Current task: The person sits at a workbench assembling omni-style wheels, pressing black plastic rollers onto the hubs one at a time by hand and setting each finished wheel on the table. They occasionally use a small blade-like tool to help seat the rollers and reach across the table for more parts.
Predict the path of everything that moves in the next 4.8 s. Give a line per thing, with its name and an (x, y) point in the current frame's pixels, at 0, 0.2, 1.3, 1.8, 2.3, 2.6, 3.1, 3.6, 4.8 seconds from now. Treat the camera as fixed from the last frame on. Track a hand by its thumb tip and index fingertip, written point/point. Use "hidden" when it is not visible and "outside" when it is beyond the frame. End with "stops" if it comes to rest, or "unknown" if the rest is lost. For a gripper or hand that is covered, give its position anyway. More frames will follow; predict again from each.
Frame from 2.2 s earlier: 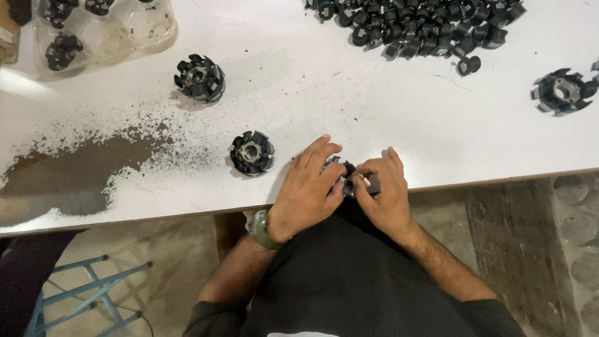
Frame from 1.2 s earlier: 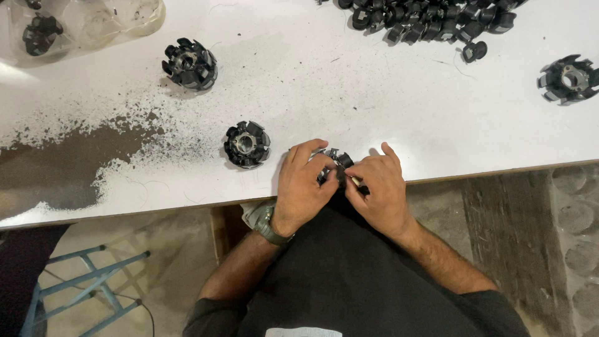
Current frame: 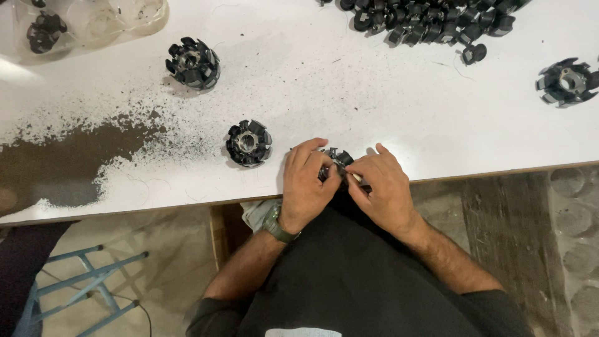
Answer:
small blade tool with pale handle: (358, 179) (364, 172) (361, 165) (356, 175) (356, 175) (353, 177) (356, 160) (391, 143) (360, 179)
black wheel with metal hub: (334, 168) (336, 169) (339, 169) (338, 169) (338, 169) (337, 169) (347, 161) (404, 103) (404, 103)
black wheel with metal hub: (248, 142) (248, 142) (248, 142) (248, 142) (248, 142) (248, 142) (248, 142) (309, 170) (335, 169)
left hand: (331, 168)/(327, 165) (328, 170)/(322, 162) (332, 166)/(332, 158) (329, 164)/(328, 157) (327, 166)/(327, 157) (325, 172)/(326, 163) (305, 175)/(293, 159) (314, 191)/(315, 132) (335, 170)/(332, 164)
right hand: (351, 178)/(351, 171) (358, 171)/(364, 165) (352, 165)/(357, 158) (347, 173)/(349, 165) (346, 174)/(348, 165) (344, 175)/(347, 169) (354, 162)/(356, 154) (386, 146)/(395, 137) (352, 179)/(353, 168)

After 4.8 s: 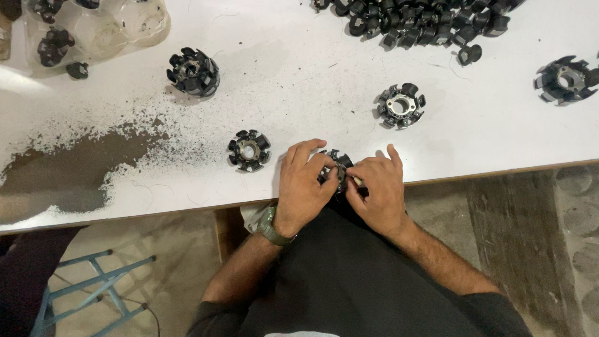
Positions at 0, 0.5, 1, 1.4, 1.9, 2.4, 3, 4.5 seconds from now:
small blade tool with pale handle: (358, 182) (356, 182) (361, 185) (357, 182) (354, 180) (364, 172) (351, 174) (392, 151)
black wheel with metal hub: (332, 171) (333, 171) (335, 170) (334, 170) (333, 170) (333, 171) (334, 173) (388, 128)
black wheel with metal hub: (248, 151) (248, 151) (248, 151) (248, 151) (248, 151) (248, 151) (248, 151) (303, 168)
left hand: (332, 173)/(329, 167) (334, 175)/(332, 170) (334, 172)/(329, 170) (333, 172)/(328, 170) (333, 170)/(329, 167) (326, 165)/(325, 158) (328, 165)/(325, 159) (323, 175)/(297, 147)
right hand: (350, 181)/(350, 170) (349, 179)/(351, 171) (352, 182)/(353, 174) (348, 180)/(350, 173) (350, 179)/(348, 171) (354, 170)/(359, 163) (346, 177)/(347, 168) (384, 147)/(390, 142)

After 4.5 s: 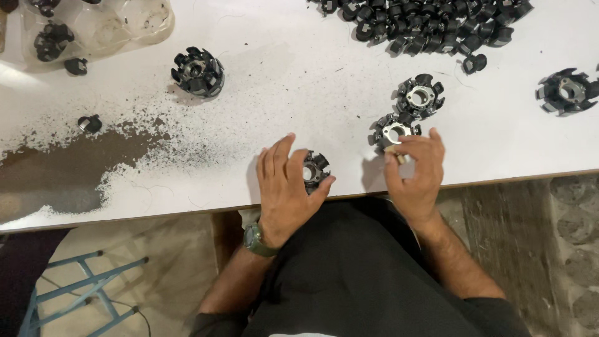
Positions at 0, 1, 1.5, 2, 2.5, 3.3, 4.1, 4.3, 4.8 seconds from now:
small blade tool with pale handle: (398, 156) (334, 179) (335, 180) (340, 175) (340, 172) (334, 180) (340, 179) (340, 188) (337, 187)
black wheel with metal hub: (308, 172) (314, 174) (313, 173) (313, 175) (315, 176) (318, 180) stops
left hand: (328, 179)/(304, 150) (318, 173)/(314, 171) (316, 174)/(310, 174) (311, 173)/(303, 164) (308, 169)/(306, 158) (310, 172)/(310, 163) (317, 181)/(316, 172) (315, 175)/(314, 166) (307, 180)/(306, 175)
right hand: (389, 153)/(396, 148) (329, 179)/(330, 171) (329, 180)/(329, 173) (333, 175)/(335, 169) (331, 172)/(334, 167) (330, 181)/(329, 173) (334, 181)/(336, 171) (333, 187)/(335, 179) (329, 186)/(332, 179)

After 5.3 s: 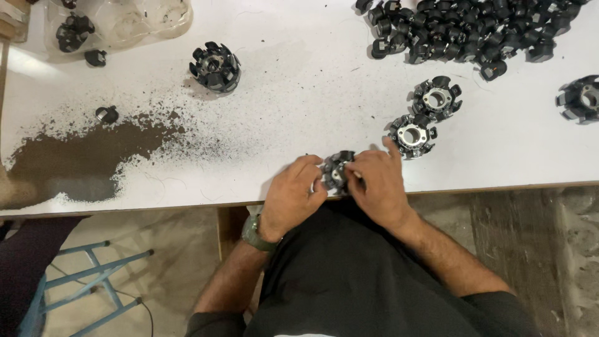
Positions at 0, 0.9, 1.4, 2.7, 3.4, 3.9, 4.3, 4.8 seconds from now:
small blade tool with pale handle: (355, 172) (419, 143) (386, 167) (361, 182) (356, 183) (365, 175) (364, 176) (359, 181)
black wheel with metal hub: (337, 173) (436, 113) stops
black wheel with metal hub: (213, 66) (243, 102) (336, 172) (336, 173) (335, 175) (336, 177) (342, 178) (341, 179)
left hand: (316, 177)/(316, 172) (271, 119)/(244, 57) (355, 194)/(344, 143) (340, 174)/(336, 174) (338, 177)/(331, 179) (329, 170)/(328, 162) (334, 168)/(334, 160) (328, 175)/(327, 168)
right hand: (348, 169)/(350, 165) (415, 144)/(425, 138) (384, 171)/(391, 163) (353, 181)/(356, 173) (351, 182)/(352, 175) (357, 174)/(360, 169) (355, 177)/(360, 170) (352, 181)/(356, 175)

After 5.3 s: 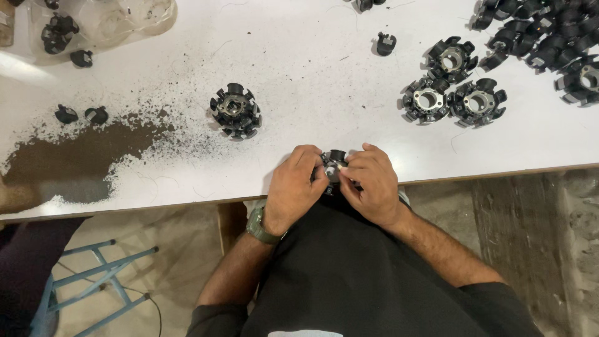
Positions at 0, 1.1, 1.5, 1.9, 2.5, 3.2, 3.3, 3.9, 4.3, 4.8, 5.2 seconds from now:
small blade tool with pale handle: (345, 170) (381, 147) (358, 160) (350, 166) (348, 168) (343, 173) (347, 170) (355, 162) (354, 160) (346, 167) (346, 171)
black wheel with metal hub: (332, 171) (376, 102) stops
black wheel with metal hub: (234, 108) (310, 155) (326, 160) (325, 163) (325, 164) (326, 164) (326, 164) (326, 162) (326, 163) (328, 166) (330, 167)
left hand: (320, 168)/(317, 164) (317, 176)/(307, 117) (333, 166)/(326, 150) (326, 165)/(322, 158) (328, 161)/(323, 160) (326, 163)/(321, 163) (324, 160)/(319, 157) (318, 155)/(314, 146) (322, 165)/(325, 155) (321, 157)/(321, 151) (316, 163)/(316, 158)
right hand: (340, 172)/(346, 170) (383, 151)/(388, 144) (360, 164)/(362, 160) (345, 168)/(344, 160) (344, 168)/(343, 161) (340, 170)/(340, 164) (341, 169)/(342, 162) (348, 160)/(350, 156) (347, 160)/(349, 154) (340, 167)/(341, 157) (339, 170)/(340, 163)

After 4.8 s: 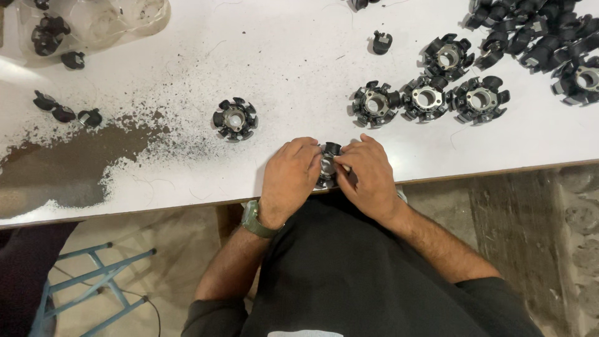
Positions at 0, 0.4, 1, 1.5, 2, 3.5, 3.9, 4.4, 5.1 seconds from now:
small blade tool with pale handle: (343, 167) (344, 171) (372, 158) (400, 128) (350, 160) (344, 170) stops
black wheel with metal hub: (326, 166) (327, 167) (358, 158) (387, 127) stops
black wheel with metal hub: (235, 119) (235, 119) (235, 119) (315, 147) (321, 158) (323, 163) stops
left hand: (318, 157)/(318, 151) (313, 164)/(313, 158) (268, 132)/(230, 105) (325, 172)/(305, 112) (323, 161)/(317, 156) (325, 168)/(322, 161) stops
right hand: (337, 167)/(338, 157) (337, 170)/(337, 164) (364, 158)/(367, 152) (392, 124)/(396, 119) (343, 160)/(344, 154) (339, 170)/(340, 161) stops

